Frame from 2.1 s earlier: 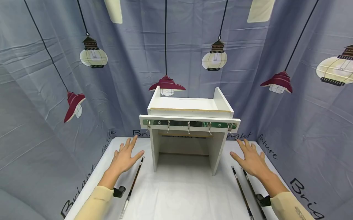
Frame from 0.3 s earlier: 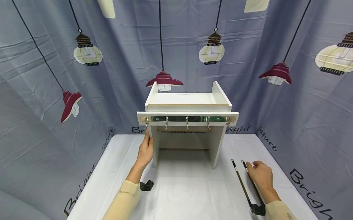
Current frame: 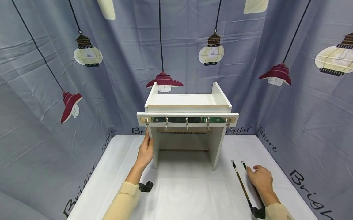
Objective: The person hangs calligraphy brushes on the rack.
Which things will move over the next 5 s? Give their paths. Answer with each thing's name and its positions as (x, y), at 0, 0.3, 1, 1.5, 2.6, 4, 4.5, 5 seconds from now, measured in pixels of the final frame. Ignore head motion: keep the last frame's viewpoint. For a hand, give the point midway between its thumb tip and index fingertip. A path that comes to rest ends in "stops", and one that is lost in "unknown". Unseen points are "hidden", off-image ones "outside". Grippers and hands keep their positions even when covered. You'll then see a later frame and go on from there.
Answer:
brown calligraphy brush: (256, 191) (256, 191) (256, 191) (256, 190) (257, 186) (242, 163) (227, 159) (215, 165)
right hand: (257, 168) (257, 170) (255, 175) (255, 175) (256, 167) (245, 139) (232, 140) (219, 147)

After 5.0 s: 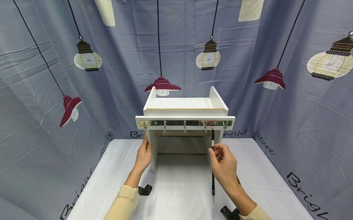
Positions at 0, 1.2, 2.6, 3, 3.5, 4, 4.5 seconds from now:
brown calligraphy brush: (213, 166) (205, 167) (202, 156) stops
right hand: (216, 149) (209, 152) (206, 149) (223, 157) (239, 157) (243, 162) (243, 169)

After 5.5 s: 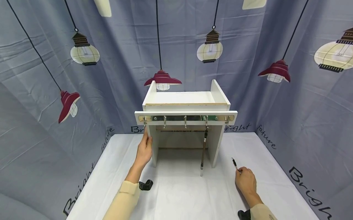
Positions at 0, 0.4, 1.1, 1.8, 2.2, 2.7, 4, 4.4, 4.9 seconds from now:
brown calligraphy brush: (244, 187) (244, 187) (243, 180) (244, 171) (245, 165) (236, 159) (195, 165) (195, 164) (188, 158)
right hand: (244, 172) (244, 172) (244, 163) (246, 149) (249, 143) (240, 141) (194, 149) (194, 149) (191, 147)

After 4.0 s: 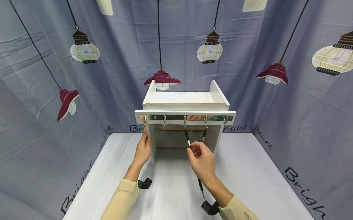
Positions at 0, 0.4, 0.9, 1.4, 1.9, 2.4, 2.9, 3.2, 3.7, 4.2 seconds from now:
brown calligraphy brush: (194, 164) (194, 163) (187, 157) (184, 152) stops
left hand: (152, 130) (152, 130) (152, 131) (152, 131) (153, 131) (153, 130) (152, 130) (153, 132) (148, 137) (144, 147)
right hand: (193, 148) (194, 148) (190, 147) (188, 143) (189, 143) (211, 146) (227, 134) stops

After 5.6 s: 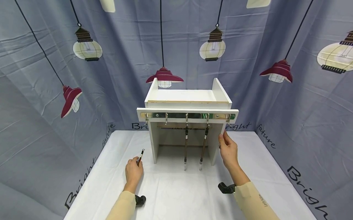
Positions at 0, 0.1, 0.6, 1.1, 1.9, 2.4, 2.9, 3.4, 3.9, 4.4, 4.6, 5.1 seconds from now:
brown calligraphy brush: (132, 176) (132, 176) (134, 175) (134, 166) (133, 156) (144, 154) (159, 155) (165, 157) (166, 158) (166, 158) (166, 158) (165, 154)
left hand: (144, 160) (144, 160) (143, 161) (140, 151) (135, 137) (147, 136) (163, 140) (170, 143) stops

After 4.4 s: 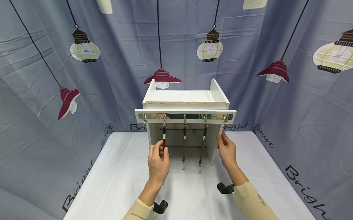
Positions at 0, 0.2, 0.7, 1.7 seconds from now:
brown calligraphy brush: (164, 159) (164, 159) (164, 155) (164, 150)

